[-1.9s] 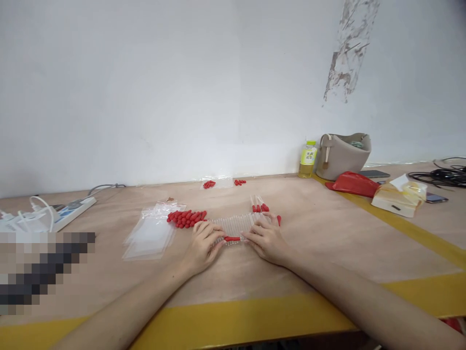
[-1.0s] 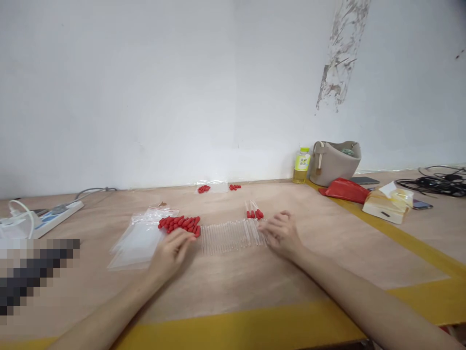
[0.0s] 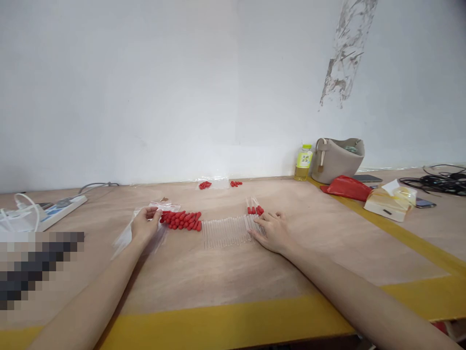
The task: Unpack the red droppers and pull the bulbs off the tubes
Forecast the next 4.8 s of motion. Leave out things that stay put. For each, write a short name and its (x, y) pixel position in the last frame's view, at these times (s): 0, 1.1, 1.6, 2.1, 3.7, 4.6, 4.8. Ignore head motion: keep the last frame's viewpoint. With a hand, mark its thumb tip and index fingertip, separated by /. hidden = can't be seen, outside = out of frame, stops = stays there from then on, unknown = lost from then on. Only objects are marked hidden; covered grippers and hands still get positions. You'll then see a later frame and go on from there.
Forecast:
red dropper bulb: (250, 210) (250, 210) (233, 222) (212, 238) (158, 203) (157, 216) (165, 215)
clear dropper tube: (248, 202) (248, 202) (240, 191) (226, 237) (263, 225) (260, 228) hidden
left hand: (161, 210)/(157, 210) (242, 210)/(236, 214) (243, 201)/(238, 204) (214, 243)/(214, 242) (159, 208)/(155, 199) (167, 208)/(166, 209) (156, 202)/(157, 201)
right hand: (251, 229)/(254, 224) (276, 207)/(274, 215) (274, 208)/(274, 216) (237, 246)/(232, 232) (267, 220)/(263, 220) (261, 222)/(261, 223) (263, 218)/(263, 221)

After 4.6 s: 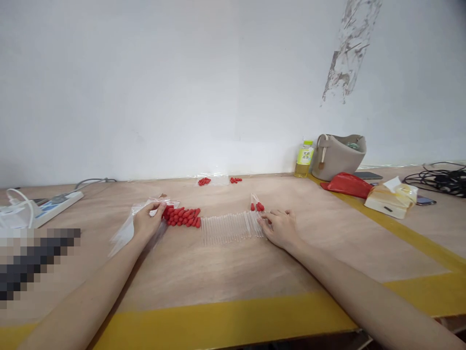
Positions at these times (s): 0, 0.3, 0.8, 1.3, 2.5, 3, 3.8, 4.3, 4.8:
red dropper bulb: (253, 207) (253, 207) (253, 207) hidden (223, 242) (197, 224) (167, 209) (170, 212) hidden
clear dropper tube: (252, 199) (252, 199) (252, 199) hidden (234, 243) (244, 225) (243, 221) (246, 222) hidden
left hand: (165, 204)/(165, 206) (154, 198)/(156, 197) (249, 208)/(242, 210) (246, 202)/(241, 205) (224, 244)/(224, 244) (193, 224)/(200, 221) (174, 206)/(173, 205) (168, 195)/(169, 193) (265, 206)/(253, 208)
right hand: (261, 219)/(261, 219) (263, 215)/(263, 218) (278, 203)/(278, 214) (276, 205)/(276, 215) (241, 242)/(236, 243) (255, 227)/(249, 226) (245, 227)/(247, 224) (250, 220)/(252, 217) (288, 196)/(283, 201)

